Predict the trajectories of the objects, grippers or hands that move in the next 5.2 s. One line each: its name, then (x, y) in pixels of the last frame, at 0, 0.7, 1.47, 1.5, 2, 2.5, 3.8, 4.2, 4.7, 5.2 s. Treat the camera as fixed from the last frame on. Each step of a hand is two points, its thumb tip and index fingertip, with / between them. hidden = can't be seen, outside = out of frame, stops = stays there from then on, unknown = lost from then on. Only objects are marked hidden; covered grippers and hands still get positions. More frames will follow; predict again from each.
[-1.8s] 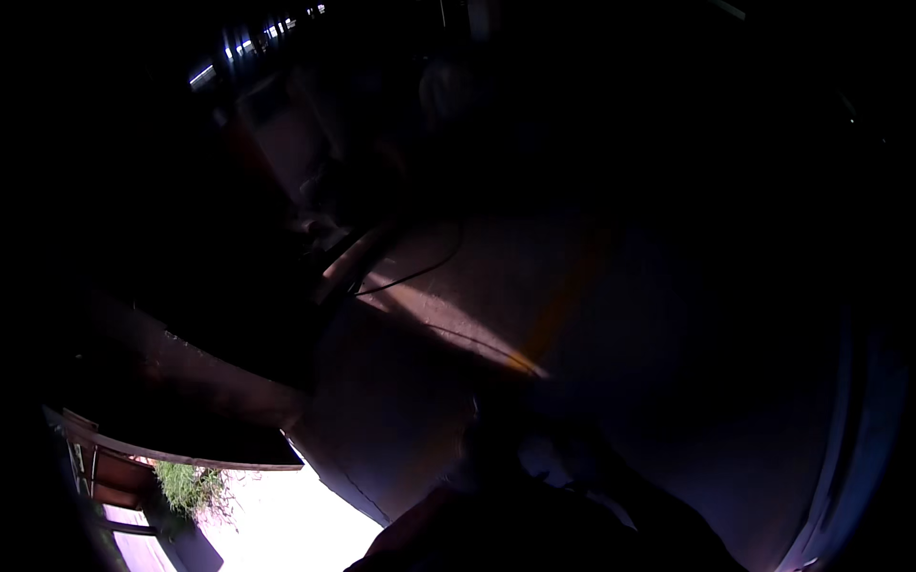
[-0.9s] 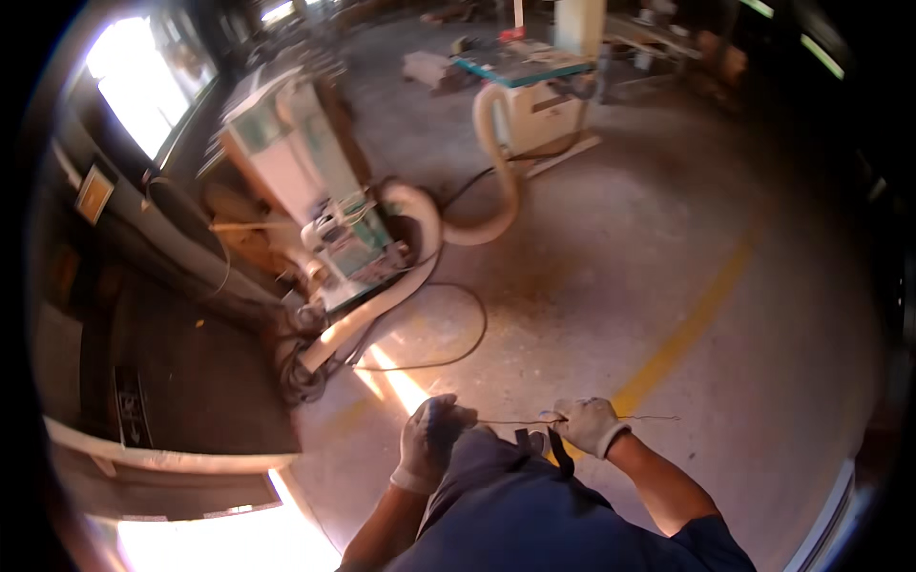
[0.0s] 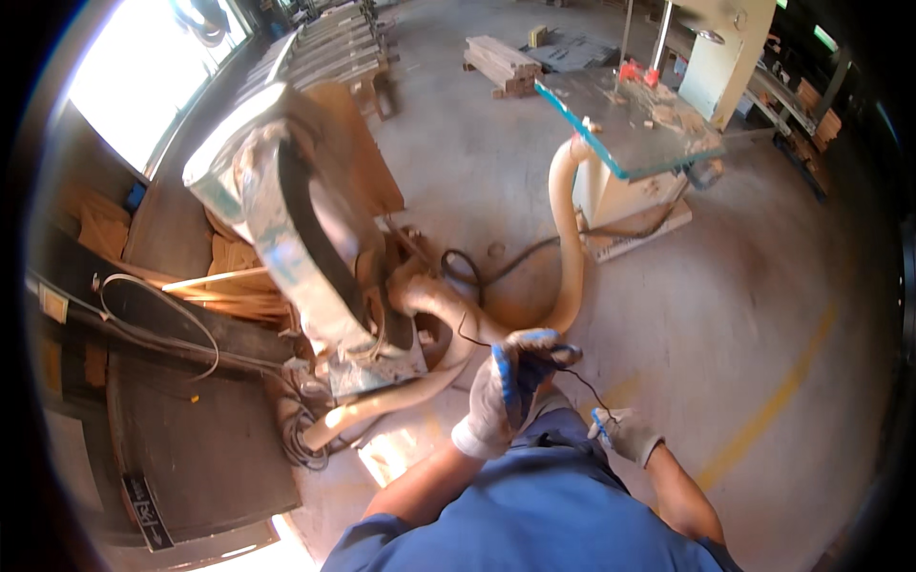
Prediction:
thin bent metal wire: (565, 370) (484, 127) (441, 28) (442, 27) (462, 18) (457, 16) (443, 18) (430, 11) outside outside
left hand: (491, 349)/(549, 341) (419, 81)/(454, 86) outside/(429, 4) outside/(430, 4) outside outside (419, 0)/(420, 3) outside outside outside
right hand: (594, 413)/(593, 436) (570, 209)/(578, 217) (489, 75)/(495, 86) (489, 72)/(496, 83) (497, 53)/(505, 59) (494, 43)/(498, 51) (482, 31)/(489, 33) (462, 23)/(465, 23) outside outside

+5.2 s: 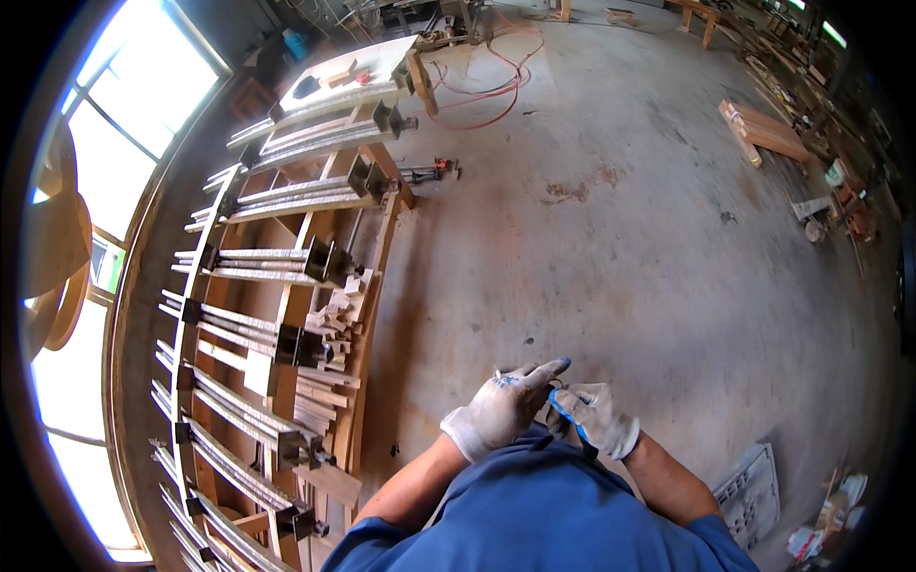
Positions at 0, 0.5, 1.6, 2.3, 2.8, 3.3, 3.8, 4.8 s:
thin bent metal wire: (555, 383) (571, 198) (587, 72) (546, 35) (536, 25) (507, 3) outside outside
left hand: (546, 392)/(564, 362) (552, 216)/(565, 196) (582, 69)/(581, 76) (544, 38)/(545, 45) (536, 27)/(538, 32) (505, 2)/(509, 10) outside outside
right hand: (562, 392)/(553, 414) (587, 184)/(575, 205) (592, 66)/(599, 82) (546, 26)/(552, 38) (537, 19)/(544, 25) outside/(513, 3) outside outside

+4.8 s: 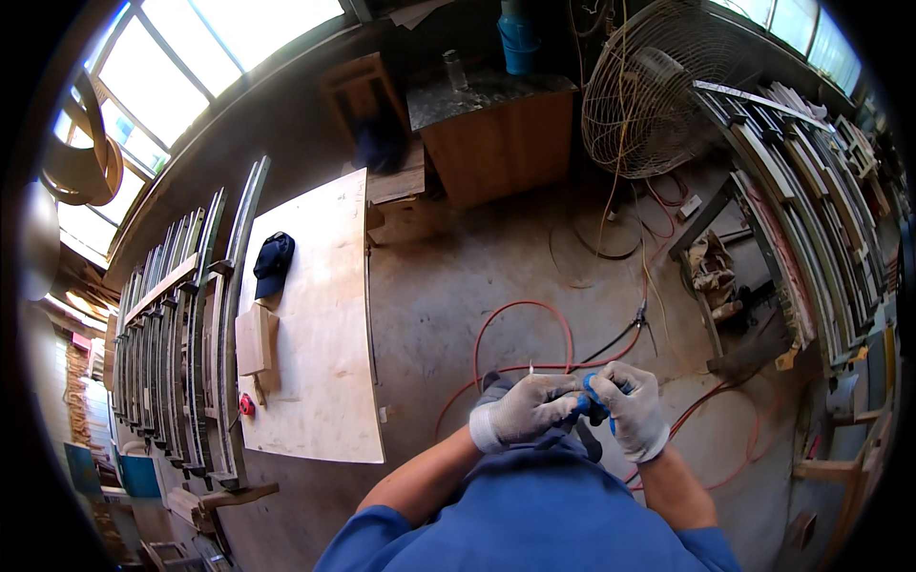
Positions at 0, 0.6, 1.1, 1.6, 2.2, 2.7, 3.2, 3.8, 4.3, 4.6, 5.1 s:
thin bent metal wire: (584, 392) (586, 291) (701, 404) (745, 507) (788, 534) (793, 556) hidden hidden hidden hidden hidden
left hand: (581, 409)/(591, 396) (578, 292)/(571, 315) (689, 405)/(672, 409) (742, 502)/(732, 497) (791, 522)/(787, 528) (796, 548)/(793, 551) unknown
right hand: (594, 381)/(595, 398) (600, 277)/(590, 295) (724, 409)/(706, 406) (751, 519)/(742, 515) (786, 542)/(783, 540) (791, 564)/(787, 562) unknown

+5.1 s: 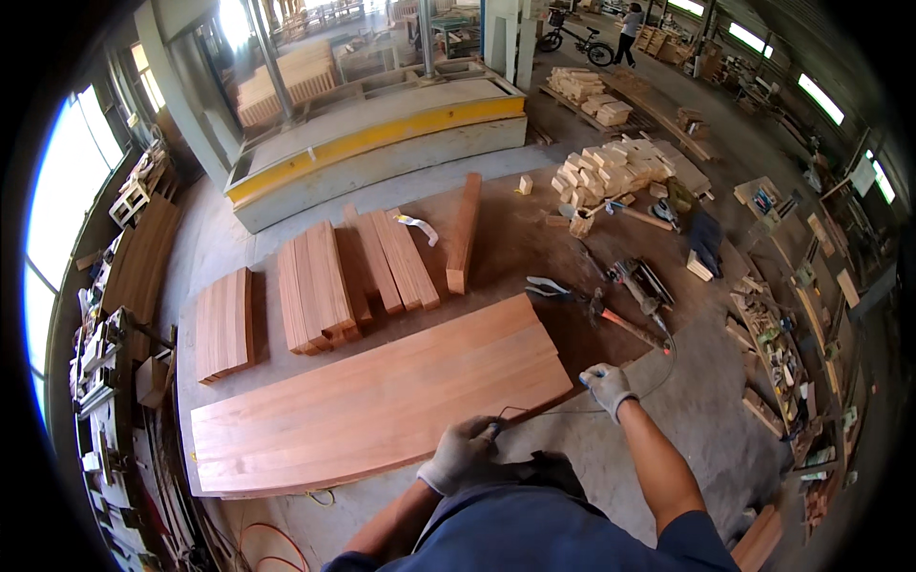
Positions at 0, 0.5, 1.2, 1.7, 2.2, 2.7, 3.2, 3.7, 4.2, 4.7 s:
thin bent metal wire: (498, 418) (487, 396) (504, 367) (492, 318) (478, 305) (456, 383) (457, 395) (507, 333) (496, 327) (457, 382)
pliers with dark and blue handles: (555, 290) (555, 290) (572, 292) (586, 281) (565, 296) (537, 320) (542, 321) (540, 329) (525, 323) (530, 328)
left hand: (496, 430)/(504, 425) (489, 403)/(494, 402) (506, 377)/(511, 374) (498, 324)/(500, 319) (489, 310)/(482, 299) (493, 325)/(489, 304) (500, 333)/(498, 312) (524, 325)/(514, 327) (508, 324)/(504, 328) (488, 335)/(483, 317)
right hand: (583, 376)/(586, 378) (566, 306)/(566, 297) (575, 295)/(578, 292) (586, 275)/(573, 275) (571, 319)/(547, 327) (546, 340)/(544, 354) (551, 349)/(548, 352) (544, 359)/(539, 358) (529, 346)/(533, 333) (536, 358)/(539, 362)

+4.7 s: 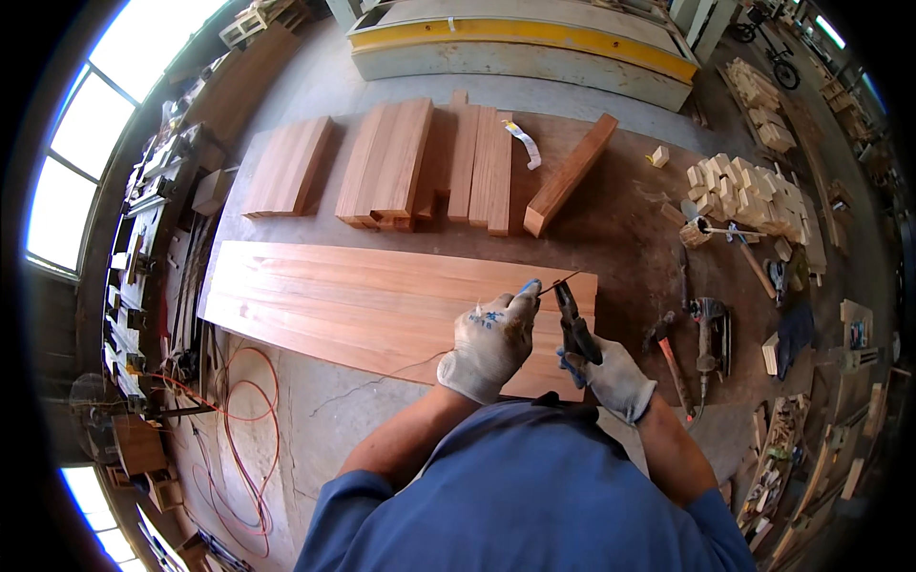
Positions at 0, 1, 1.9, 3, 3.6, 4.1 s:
thin bent metal wire: (472, 337) (542, 312) (542, 314) (545, 321) stops
pliers with dark and blue handles: (575, 327) (573, 340) (578, 337) (583, 345) stops
left hand: (528, 310)/(535, 287) (559, 316)/(546, 318) (540, 320)/(552, 325) (549, 336)/(555, 329) (546, 337)/(555, 331) (550, 337)/(563, 333)
right hand: (564, 358)/(566, 361) (570, 354)/(578, 351) (571, 367)/(576, 354) (579, 372)/(590, 354) (580, 371)/(578, 367) (578, 371)/(577, 364)

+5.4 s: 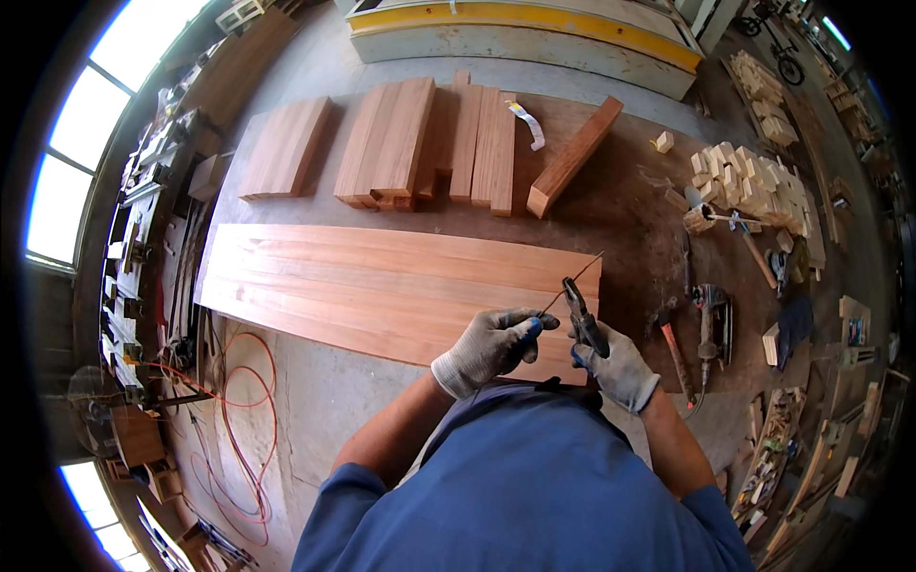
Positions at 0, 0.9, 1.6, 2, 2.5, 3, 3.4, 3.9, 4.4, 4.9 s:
thin bent metal wire: (540, 315) (530, 306) (514, 325) (510, 318) (521, 315) (521, 310) (456, 351) (425, 368) (420, 434) (411, 484)
pliers with dark and blue handles: (584, 320) (578, 318) (581, 320) (583, 314) (573, 324) (570, 321) (576, 304) (535, 328) (505, 334) (431, 447)
left hand: (538, 321)/(552, 325) (528, 317)/(535, 296) (532, 318)/(531, 311) (520, 319)/(523, 311) (527, 319)/(529, 309) (524, 319)/(525, 312) (499, 328)/(502, 311) (454, 354)/(459, 333) (433, 421)/(430, 406) (412, 481)/(404, 472)
right hand: (573, 348)/(574, 339) (566, 349)/(568, 345) (576, 335)/(587, 333) (575, 339)/(582, 329) (571, 344)/(578, 339) (568, 340)/(574, 330) (572, 330)/(579, 321) (534, 357)/(546, 348) (515, 360)/(517, 353) (452, 461)/(453, 448)

